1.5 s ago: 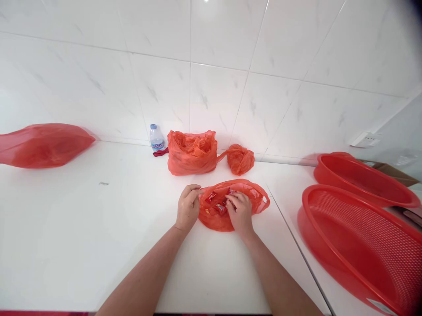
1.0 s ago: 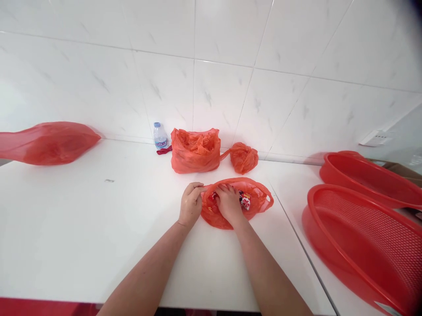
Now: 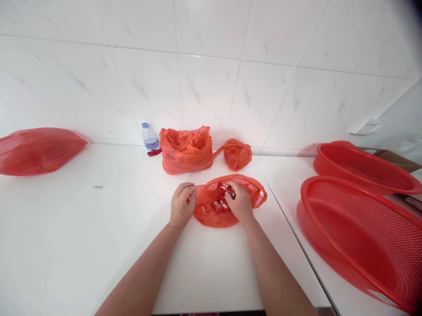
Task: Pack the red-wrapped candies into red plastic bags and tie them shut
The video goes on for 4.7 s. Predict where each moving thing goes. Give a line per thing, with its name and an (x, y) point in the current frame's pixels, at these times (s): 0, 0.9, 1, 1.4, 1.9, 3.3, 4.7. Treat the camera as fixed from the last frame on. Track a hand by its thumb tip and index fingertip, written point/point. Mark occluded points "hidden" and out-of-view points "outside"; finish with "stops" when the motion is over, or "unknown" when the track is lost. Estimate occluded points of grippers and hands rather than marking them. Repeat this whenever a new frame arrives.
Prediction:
red and white wrapped candy: (227, 189) (226, 203) (225, 201) (226, 201) (226, 200) (228, 200) (226, 203)
right hand: (229, 193)/(226, 184) (231, 201)/(228, 205) (232, 199)/(228, 202) (234, 199)/(228, 199) (234, 200)/(228, 198) (235, 204)/(234, 206) (202, 218)/(203, 213)

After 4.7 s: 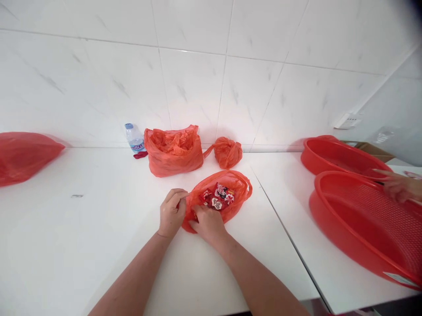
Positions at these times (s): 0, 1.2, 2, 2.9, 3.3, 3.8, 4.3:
red plastic bag: (215, 199) (213, 201) (216, 214) (216, 216) (217, 219) stops
red and white wrapped candy: (216, 204) (216, 204) (213, 220) hidden hidden hidden hidden
left hand: (182, 198)/(190, 197) (191, 202)/(181, 186) (172, 206)/(169, 191) (206, 195)/(205, 188) (210, 206)/(217, 197) (199, 202)/(204, 204) (203, 205)/(205, 208)
right hand: (193, 220)/(194, 215) (245, 183)/(257, 173) (266, 207)/(265, 207) (213, 192)/(208, 198) (216, 190)/(206, 195) (210, 206)/(204, 201) (214, 198)/(206, 197)

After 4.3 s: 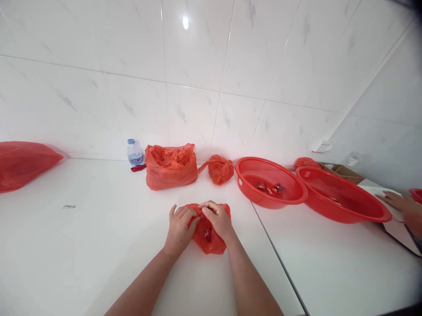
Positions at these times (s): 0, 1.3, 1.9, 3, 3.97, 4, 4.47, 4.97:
red plastic bag: (210, 232) (168, 222) (26, 242) stops
red plastic bag: hidden hidden hidden hidden hidden hidden (163, 120) (212, 203)
left hand: (195, 217)/(197, 220) (154, 215)/(161, 204) (95, 202)/(77, 190) (168, 153)/(172, 146) (174, 156)/(175, 154) (173, 154)/(174, 153) (145, 120)/(148, 119) unknown
right hand: (206, 210)/(198, 209) (205, 206)/(202, 207) (201, 210)/(198, 212) (204, 208)/(200, 210) (204, 208)/(200, 209) (204, 208)/(200, 209) (204, 207)/(200, 210) (222, 195)/(218, 190)

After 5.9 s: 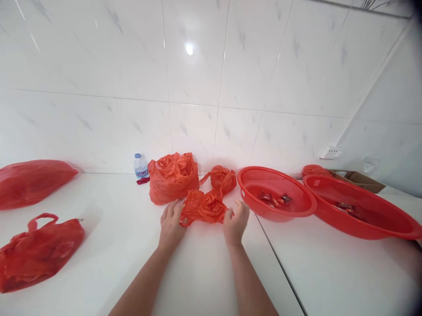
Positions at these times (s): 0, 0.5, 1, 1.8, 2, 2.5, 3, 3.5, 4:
red plastic bag: (202, 208) (191, 216) (193, 224) (213, 228) (207, 245) (210, 235) (209, 260) (205, 263) (208, 267)
crumpled red plastic bag: hidden (235, 214) (206, 188) stops
left hand: (183, 219)/(185, 207) (169, 225)/(174, 225) (176, 221)/(168, 231) (185, 223)/(180, 234) (191, 234)/(193, 244) (188, 256)/(196, 253) (185, 251)/(199, 233) (193, 249)/(202, 249) (177, 248)/(177, 235)
right hand: (230, 210)/(234, 200) (243, 207)/(242, 205) (215, 200)/(220, 192) (198, 258)/(188, 258) (208, 239)/(203, 241) (216, 251)/(216, 227) (223, 268)/(211, 250) (221, 257)/(216, 243) (275, 218)/(273, 209)

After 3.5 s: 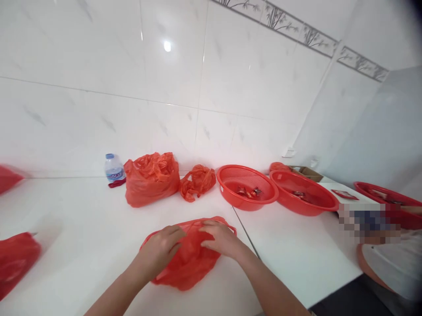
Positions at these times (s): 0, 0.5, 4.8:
red plastic bag: (188, 255) (191, 258) (200, 241)
bunch of red-wrapped candies: (248, 192) (249, 192) (199, 237)
left hand: (176, 243)/(185, 242) (161, 245)/(159, 233) (166, 226)/(169, 220)
right hand: (203, 247)/(198, 236) (248, 208)/(247, 201) unknown

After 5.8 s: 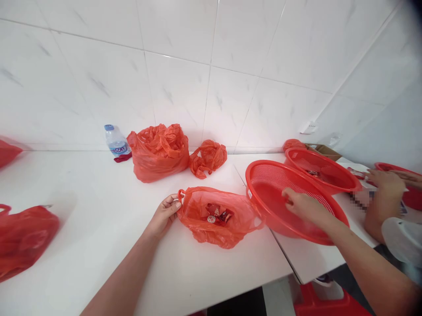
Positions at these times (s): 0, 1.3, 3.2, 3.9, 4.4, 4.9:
red plastic bag: (218, 218) (218, 218) (197, 215) (205, 217) (204, 222) (207, 221)
bunch of red-wrapped candies: (218, 215) (218, 215) (199, 243) hidden hidden hidden
left hand: (182, 203)/(183, 197) (179, 204)/(181, 198) (179, 199)/(187, 193) (191, 189)/(204, 199) (200, 195)/(202, 196) (207, 202)/(200, 184)
right hand: (287, 199)/(285, 196) (266, 229)/(263, 230) (223, 187)/(217, 183) (221, 181)/(208, 189) (202, 195)/(195, 189) (206, 188)/(204, 193)

